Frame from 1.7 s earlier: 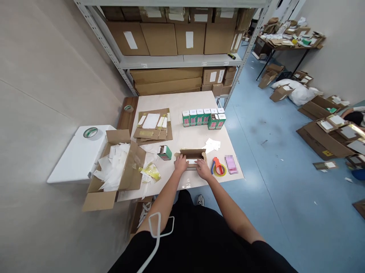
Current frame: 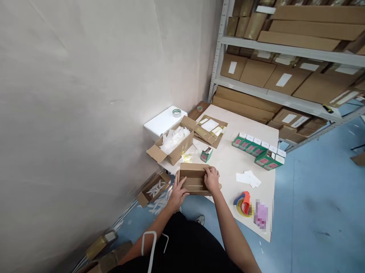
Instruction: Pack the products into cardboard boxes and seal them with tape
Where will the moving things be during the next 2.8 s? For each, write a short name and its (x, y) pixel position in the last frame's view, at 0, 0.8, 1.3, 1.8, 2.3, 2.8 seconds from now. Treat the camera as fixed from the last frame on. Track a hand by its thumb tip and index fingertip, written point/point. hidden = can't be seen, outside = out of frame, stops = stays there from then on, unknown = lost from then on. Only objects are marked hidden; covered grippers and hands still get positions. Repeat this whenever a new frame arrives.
small brown cardboard box: (195, 179) (168, 168) (172, 163) (171, 162) (171, 166) (181, 167)
white packing paper piece: hidden hidden hidden (187, 143) (182, 141) (180, 172)
left hand: (187, 192)/(188, 193) (163, 180)/(162, 180) (165, 175)/(165, 175) (165, 174)/(165, 173) (165, 179)/(165, 180) (176, 180)/(176, 180)
right hand: (207, 174)/(203, 168) (180, 147)/(179, 140) (185, 138)/(183, 137) (186, 137)/(184, 136) (182, 140)/(182, 139) (187, 168)/(189, 160)

